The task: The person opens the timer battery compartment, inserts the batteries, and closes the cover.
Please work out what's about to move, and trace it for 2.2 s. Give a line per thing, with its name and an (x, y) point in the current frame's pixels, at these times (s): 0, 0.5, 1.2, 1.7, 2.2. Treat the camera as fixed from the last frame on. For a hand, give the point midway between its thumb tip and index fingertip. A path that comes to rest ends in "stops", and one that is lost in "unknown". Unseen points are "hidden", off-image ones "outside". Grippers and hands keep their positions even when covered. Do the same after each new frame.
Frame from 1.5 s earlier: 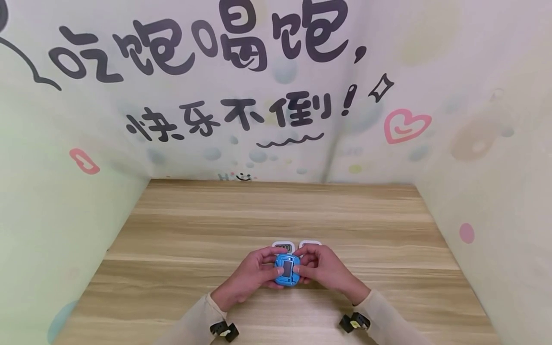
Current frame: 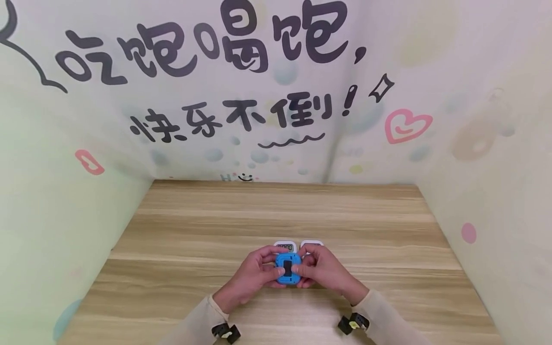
blue digital timer: (288, 268) (288, 255) (290, 253) (279, 249) (263, 248)
left hand: (286, 259) (283, 252) (282, 251) (272, 249) (258, 248)
right hand: (292, 264) (294, 257) (292, 254) (281, 250) (264, 248)

